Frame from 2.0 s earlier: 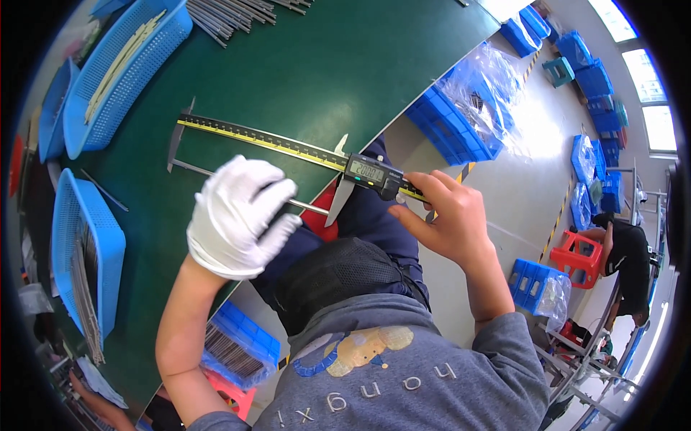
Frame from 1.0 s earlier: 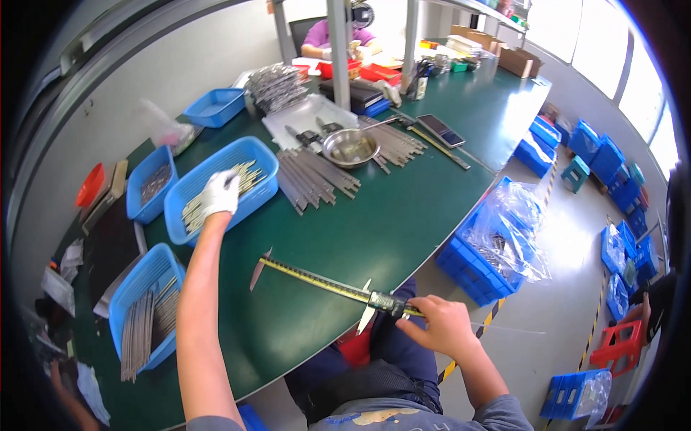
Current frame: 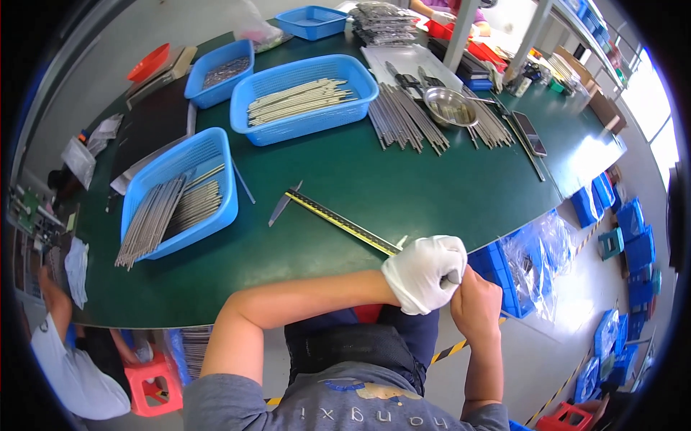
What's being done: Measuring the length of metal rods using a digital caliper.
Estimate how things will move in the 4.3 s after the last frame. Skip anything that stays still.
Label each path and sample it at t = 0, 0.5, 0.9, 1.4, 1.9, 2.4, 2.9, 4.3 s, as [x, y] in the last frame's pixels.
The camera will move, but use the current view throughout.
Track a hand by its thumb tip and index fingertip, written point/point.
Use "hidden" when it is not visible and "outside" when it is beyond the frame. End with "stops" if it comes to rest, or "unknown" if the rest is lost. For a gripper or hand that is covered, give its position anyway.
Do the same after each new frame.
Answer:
digital caliper: [369, 238] [370, 233] [338, 232] [372, 239] [392, 242] [401, 236] [402, 239] [391, 250]
thin metal rod: hidden hidden hidden hidden hidden [367, 278] [356, 257] [346, 258]
white work glove: [425, 274] [417, 276] [409, 249] [455, 152] stops
left hand: [453, 281]/[448, 280] [424, 294]/[461, 281] [396, 266]/[401, 255] [327, 134]/[323, 129] [176, 191]/[178, 188] [364, 284]/[372, 277] [351, 266]/[360, 257] [335, 256]/[347, 252]
right hand: [452, 282]/[453, 265] [466, 284]/[464, 270] [446, 279]/[452, 270] [450, 278]/[465, 248] [454, 295]/[468, 272] [457, 298]/[470, 282] [457, 303]/[472, 286] [442, 311]/[460, 301]

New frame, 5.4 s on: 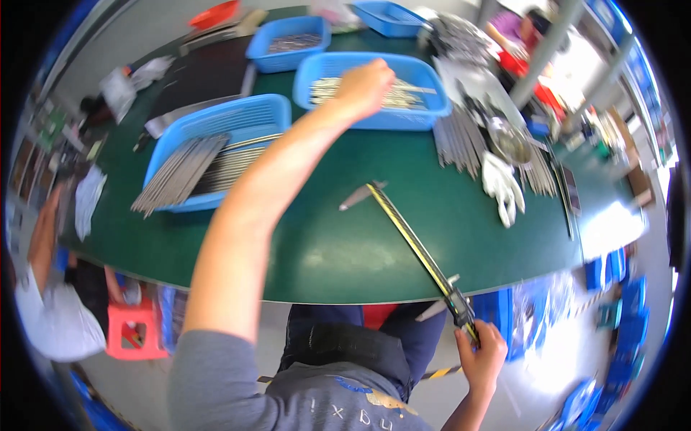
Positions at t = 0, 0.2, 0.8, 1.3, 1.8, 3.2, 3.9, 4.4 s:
thin metal rod: hidden hidden [214, 153] [400, 273] [390, 259] [383, 260] [381, 261] [391, 260]
left hand: [384, 89]/[385, 87] [367, 97]/[367, 98] [224, 140]/[221, 136] [396, 279]/[409, 274] [392, 273]/[402, 266] [376, 260]/[395, 254] [378, 265]/[387, 259] [389, 269]/[393, 264]
right hand: [456, 335]/[472, 327] [469, 331]/[483, 323] [469, 325]/[484, 316] [467, 331]/[483, 321] [467, 332]/[484, 321] [448, 337]/[466, 330] [446, 338]/[464, 329] [458, 341]/[473, 330]

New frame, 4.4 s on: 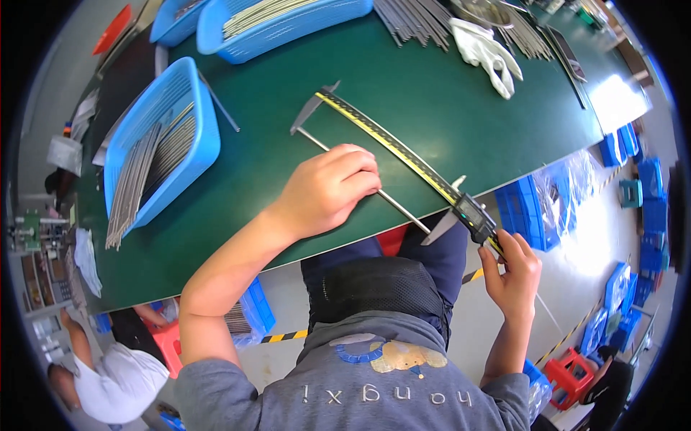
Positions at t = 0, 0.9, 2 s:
thin metal rod: [367, 181] [362, 181] [352, 181]
left hand: [369, 191]/[371, 185] [360, 187]/[363, 181] [346, 186]/[358, 175]
right hand: [480, 251]/[495, 235] [484, 249]/[496, 236] [462, 254]/[484, 230]

